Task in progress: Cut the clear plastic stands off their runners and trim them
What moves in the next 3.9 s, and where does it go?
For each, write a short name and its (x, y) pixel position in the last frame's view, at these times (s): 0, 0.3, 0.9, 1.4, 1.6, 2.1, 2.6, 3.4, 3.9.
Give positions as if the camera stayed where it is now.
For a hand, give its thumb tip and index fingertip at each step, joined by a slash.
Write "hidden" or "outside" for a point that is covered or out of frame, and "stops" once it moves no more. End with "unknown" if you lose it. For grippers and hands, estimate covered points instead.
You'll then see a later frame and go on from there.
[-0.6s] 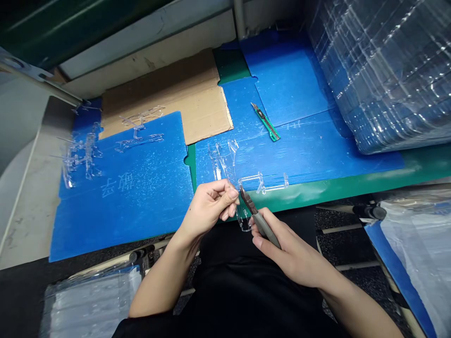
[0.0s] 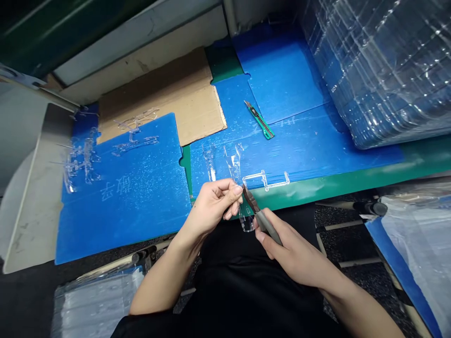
grey-handled cutting pliers: (260, 217) (268, 205) (309, 218) (339, 239) (315, 165) (275, 83) (281, 91) stops
green utility knife: (260, 121) (260, 121) (260, 121) (260, 121) (260, 121) (260, 121) (253, 111) (239, 202) (236, 229)
clear plastic stand: (238, 185) (250, 182) (246, 168) (238, 166) (238, 166) (231, 164) (168, 212) (137, 232) (154, 237)
clear plastic runner: (266, 181) (269, 170) (269, 170) (263, 175) hidden hidden hidden hidden hidden
left hand: (246, 185)/(241, 202) (262, 176)/(247, 193) (255, 173)/(245, 162) (248, 183)/(255, 179) unknown
right hand: (254, 229)/(255, 232) (258, 214)/(258, 218) (308, 238)/(289, 228) (329, 258)/(312, 236) (293, 178)/(297, 166) (267, 97)/(282, 87) (246, 117)/(253, 110) (225, 209)/(222, 203) (227, 240)/(222, 228)

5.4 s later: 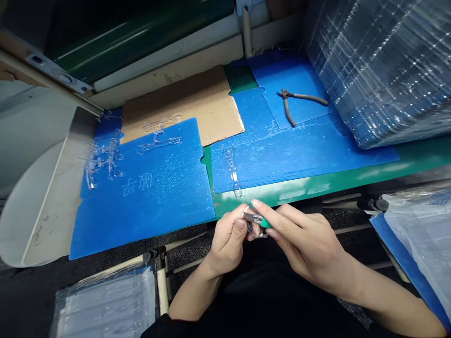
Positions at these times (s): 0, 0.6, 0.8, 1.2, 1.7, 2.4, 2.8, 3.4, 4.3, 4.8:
green utility knife: (264, 223) (268, 222) (277, 200) (290, 215) (287, 222) (271, 229) (272, 224) (301, 213) outside outside
clear plastic stand: (250, 225) (253, 224) (252, 222) (220, 206) (228, 208) (208, 212) (210, 212) (258, 218) hidden hidden
left hand: (242, 218)/(258, 234) (247, 222)/(261, 235) (240, 216)/(258, 230) (180, 185)/(196, 203) (247, 212)/(255, 198) (236, 217)/(235, 213) (237, 221)/(235, 217) (307, 273)/(286, 260) (340, 228)/(369, 233) (232, 155)/(213, 162)
right hand: (270, 228)/(252, 202) (272, 231)/(258, 199) (278, 206)/(265, 183) (267, 218)/(267, 210) (263, 219)/(264, 221) (272, 236)/(265, 232) (273, 232)/(265, 227) (276, 216)/(273, 209) outside unknown

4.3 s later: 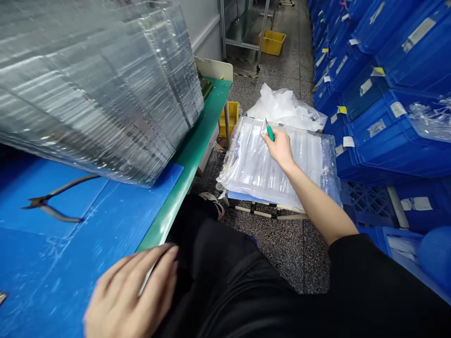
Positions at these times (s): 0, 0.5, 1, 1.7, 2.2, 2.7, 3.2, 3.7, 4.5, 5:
green utility knife: (270, 132) (236, 158) (180, 201) outside outside outside outside outside outside outside
left hand: (172, 271)/(177, 259) outside outside unknown

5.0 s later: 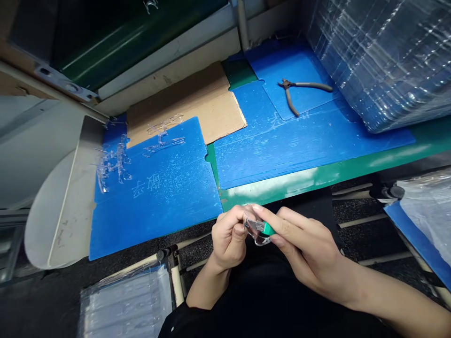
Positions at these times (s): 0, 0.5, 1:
green utility knife: (267, 229) (265, 226) (287, 213)
clear plastic stand: (252, 229) (251, 226) (222, 201)
left hand: (241, 227)/(255, 234) (243, 233)/(256, 239) (209, 190)/(194, 184)
right hand: (272, 235)/(253, 206) (271, 229)/(256, 198) (265, 213)/(264, 202)

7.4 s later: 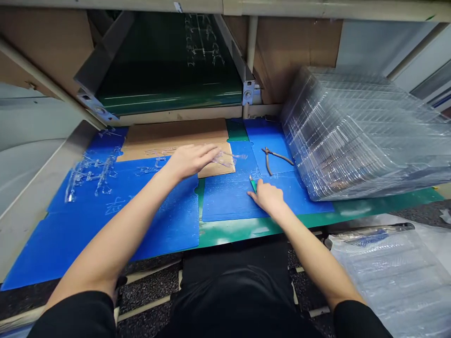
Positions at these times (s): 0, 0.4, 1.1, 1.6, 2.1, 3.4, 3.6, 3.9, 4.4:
grey-handled cutting pliers: (273, 158) (269, 155) (234, 246) (226, 249) (228, 249) (251, 235) (265, 250) (275, 253) (258, 245)
green utility knife: (254, 186) (249, 156) stops
clear plastic stand: (215, 161) (180, 191) (200, 210) (205, 220) (208, 222) (227, 201) stops
clear plastic stand: (238, 161) (222, 184) (240, 192) (250, 206) (253, 210) (270, 203) (270, 203) (270, 208) (242, 198)
clear plastic runner: (226, 160) (203, 196) (219, 203) (227, 219) (232, 222) (255, 200) (255, 200) (254, 201) (258, 209)
left hand: (211, 159)/(222, 153) (186, 194)/(199, 185) (192, 193)/(215, 195) (196, 203)/(222, 210) (198, 204)/(225, 213) (231, 187)/(224, 200) (246, 178)/(243, 177) (270, 201)/(270, 199) (249, 206)/(235, 213)
right hand: (254, 188)/(260, 183) (264, 161)/(271, 154) (226, 263)/(227, 257) (220, 265)/(222, 264) (221, 262)/(225, 268) (247, 245)/(243, 249) (263, 264)/(257, 264) (273, 269)/(265, 268) (254, 256)/(248, 256)

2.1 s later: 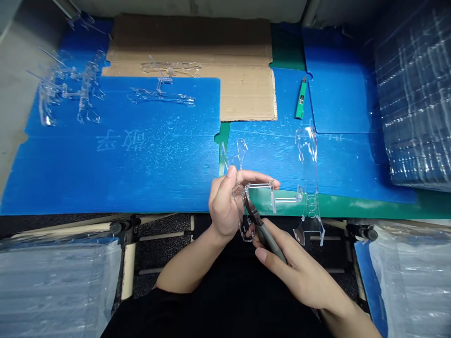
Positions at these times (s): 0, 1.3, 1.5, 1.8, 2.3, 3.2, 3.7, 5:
grey-handled cutting pliers: (262, 230) (297, 216) (317, 241) (328, 247) (303, 230) (292, 235) (299, 236) (355, 238)
clear plastic stand: (239, 190) (261, 162) stops
clear plastic stand: (309, 183) (324, 176) (324, 176) (321, 182) (300, 162) (278, 187) (287, 194) (293, 165)
clear plastic runner: (273, 195) (299, 168) (299, 168) (296, 168) (314, 182) (299, 200) (309, 205) (318, 144)
left hand: (226, 158)/(272, 182) (272, 142)/(257, 159) (304, 128)/(295, 127) (324, 173)/(325, 170) (313, 177)/(283, 182) (284, 195)/(269, 207) (295, 201)/(277, 213) (334, 145)/(328, 134)
right hand: (254, 248)/(254, 251) (292, 231)/(280, 231) (315, 262)/(300, 256) (324, 269)/(307, 260) (297, 245)/(284, 238) (287, 249)/(284, 250) (295, 250)/(289, 254) (348, 249)/(329, 243)

